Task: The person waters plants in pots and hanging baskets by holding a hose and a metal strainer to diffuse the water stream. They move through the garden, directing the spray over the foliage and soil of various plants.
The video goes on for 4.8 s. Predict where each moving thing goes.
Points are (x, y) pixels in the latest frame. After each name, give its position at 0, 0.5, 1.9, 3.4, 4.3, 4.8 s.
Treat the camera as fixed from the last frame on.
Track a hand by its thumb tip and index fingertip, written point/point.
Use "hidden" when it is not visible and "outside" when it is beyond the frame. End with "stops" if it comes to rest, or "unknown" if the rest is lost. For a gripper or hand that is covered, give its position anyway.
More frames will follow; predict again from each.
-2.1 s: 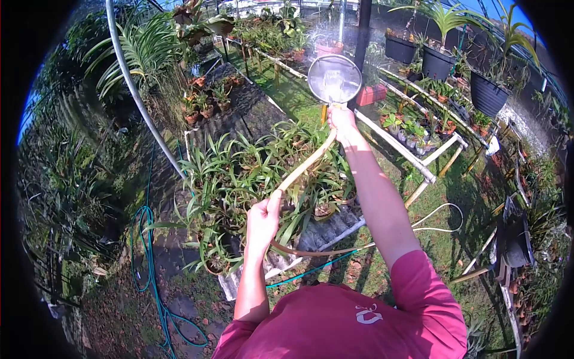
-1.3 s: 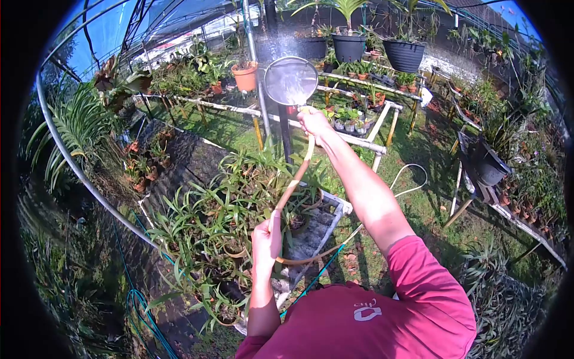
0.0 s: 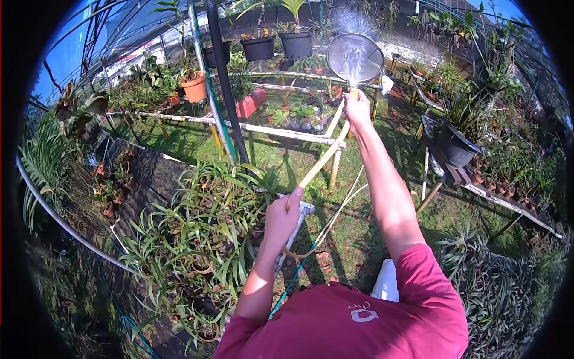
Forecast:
round metal mesh strainer: (355, 58) (344, 76) (359, 6) (251, 53) (205, 58) (268, 38)
pale yellow garden hose: (321, 163) (312, 180) (324, 152) (238, 192) (224, 186) (249, 172)
left hand: (298, 192)/(295, 211) (286, 210)/(286, 219) (295, 191)/(289, 212) (222, 235)/(228, 258) (216, 234)/(221, 258) (237, 223)/(240, 247)
right hand: (345, 95)/(345, 91) (341, 108)/(340, 107) (355, 53)/(356, 46) (247, 103)/(253, 95) (213, 104)/(217, 96) (256, 87)/(262, 80)

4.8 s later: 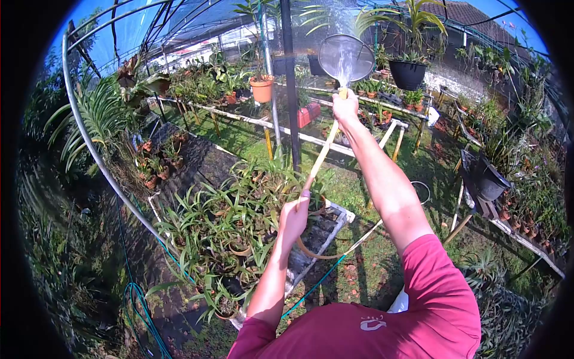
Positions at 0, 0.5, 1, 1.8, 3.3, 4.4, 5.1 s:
round metal mesh strainer: (346, 59) (361, 47) (361, 50) (348, 85) (356, 96) (261, 62) (259, 66)
pale yellow garden hose: (321, 158) (344, 153) (345, 154) (325, 184) (338, 196) (256, 184) (260, 182)
left hand: (306, 193)/(302, 215) (336, 187)/(331, 212) (336, 182)/(331, 207) (303, 214)/(300, 233) (315, 222)/(307, 241) (243, 218)/(243, 241) (249, 218)/(246, 243)
right hand: (333, 95)/(337, 91) (350, 84)/(354, 80) (353, 84)/(355, 82) (341, 121)/(341, 117) (355, 131)/(356, 127) (260, 107)/(263, 103) (263, 105)/(265, 100)

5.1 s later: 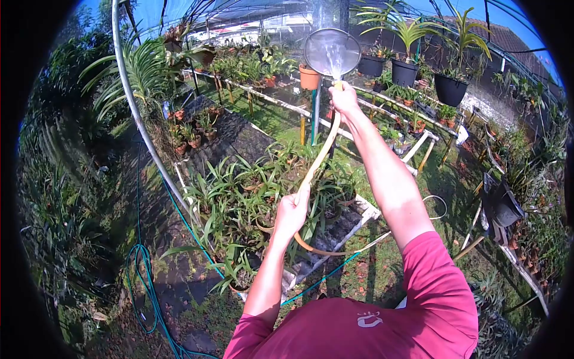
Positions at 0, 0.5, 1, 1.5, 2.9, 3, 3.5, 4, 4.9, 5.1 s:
round metal mesh strainer: (332, 53) (369, 64) (412, 61) (454, 79) (415, 111) (397, 106) (336, 106) (364, 98) (423, 78) (393, 72)
pale yellow garden hose: (320, 157) (347, 157) (380, 152) (404, 159) (378, 186) (370, 186) (330, 197) (336, 193) (382, 168) (370, 163)
left hand: (307, 187)/(299, 210) (331, 186)/(321, 209) (361, 181)/(350, 202) (383, 180)/(372, 200) (351, 207)/(339, 224) (342, 209)/(331, 228) (309, 221)/(300, 241) (315, 219)/(307, 238) (361, 189)/(351, 206) (347, 186)/(338, 208)
right hand: (329, 89)/(331, 85) (360, 97)/(361, 94) (397, 95)/(400, 93) (433, 107)/(439, 105) (404, 139)/(405, 137) (389, 137)/(390, 134) (338, 142)/(338, 138) (356, 135)/(358, 131) (411, 111)/(413, 108) (387, 105)/(389, 103)

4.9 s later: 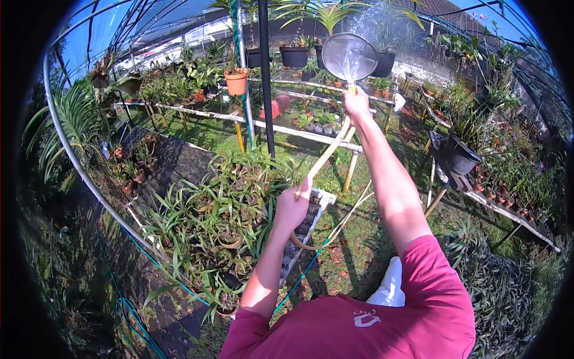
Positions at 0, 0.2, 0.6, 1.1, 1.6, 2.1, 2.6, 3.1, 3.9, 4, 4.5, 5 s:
round metal mesh strainer: (350, 57) (318, 58) (259, 56) (233, 62) (227, 117) (177, 117) (269, 116) (447, 179) (466, 172) (462, 174) (464, 167) (450, 162)
pale yellow garden hose: (326, 156) (311, 154) (273, 153) (228, 164) (233, 202) (206, 209) (263, 208) (389, 234) (420, 228) (416, 226) (417, 210) (411, 197)
left hand: (309, 183)/(304, 201) (294, 184)/(292, 207) (260, 186)/(260, 211) (212, 197)/(212, 221) (217, 229)/(219, 250) (203, 247)/(210, 267) (248, 243)/(246, 264) (360, 250)/(347, 261) (396, 242)/(386, 254) (393, 239)/(385, 250) (394, 216)/(385, 225) (392, 203)/(386, 211)
right hand: (342, 93)/(344, 89) (317, 92)/(318, 90) (268, 87)/(269, 86) (236, 97)/(237, 93) (235, 144)/(234, 143) (191, 150)/(191, 145) (267, 152)/(268, 147) (427, 198)/(427, 197) (448, 194)/(448, 193) (446, 194)/(446, 193) (448, 185)/(448, 184) (437, 177)/(437, 177)

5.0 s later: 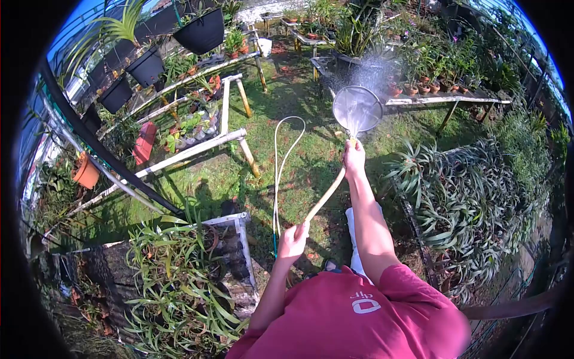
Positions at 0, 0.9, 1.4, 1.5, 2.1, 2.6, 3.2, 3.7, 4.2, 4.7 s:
round metal mesh strainer: (357, 109) (430, 116) (426, 120) (426, 121) (428, 121) (431, 121) (438, 106) (447, 124) (452, 127) (448, 124)
pale yellow garden hose: (326, 196) (396, 189) (394, 192) (395, 192) (399, 195) (402, 196) (406, 189) (404, 192) (408, 195) (409, 196)
left hand: (305, 226)/(304, 238) (373, 204)/(363, 215) (370, 203)/(360, 215) (370, 203)/(360, 215) (378, 208)/(365, 219) (384, 209)/(369, 220) (389, 205)/(372, 216) (387, 207)/(371, 218) (392, 211)/(376, 220) (393, 208)/(378, 218)
right hand: (348, 141)/(348, 141) (419, 144)/(417, 145) (416, 149)/(415, 149) (416, 149)/(415, 150) (419, 149)/(418, 150) (422, 151)/(421, 151) (427, 138)/(427, 136) (431, 149)/(431, 149) (436, 151)/(436, 152) (435, 152)/(435, 152)

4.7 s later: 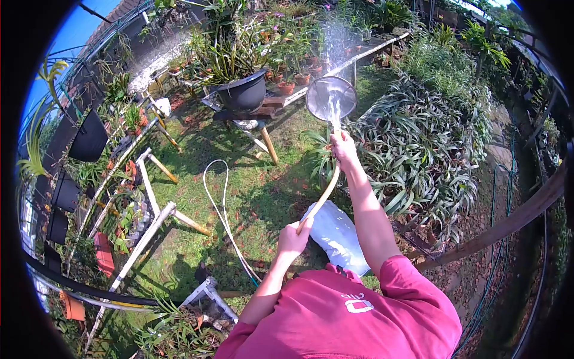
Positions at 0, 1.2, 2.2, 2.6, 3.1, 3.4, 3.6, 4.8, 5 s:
round metal mesh strainer: (331, 99) (309, 101) (293, 101) (298, 104) (297, 107) (292, 118) (294, 121) (294, 98) (288, 101)
pale yellow garden hose: (325, 196) (314, 188) (303, 181) (303, 184) (297, 186) (290, 193) (291, 194) (304, 185) (306, 184)
left hand: (311, 220)/(304, 235) (305, 211)/(300, 224) (294, 205)/(292, 221) (293, 207)/(290, 222) (283, 209)/(280, 219) (274, 217)/(271, 227) (274, 219)/(272, 229) (299, 210)/(297, 222) (300, 210)/(299, 221)
right hand: (332, 135)/(332, 134) (313, 131)/(314, 130) (299, 128)/(299, 126) (302, 132)/(302, 130) (300, 131)/(301, 130) (295, 134)/(296, 135) (297, 135)/(298, 135) (298, 129)/(298, 129) (296, 130)/(297, 129)

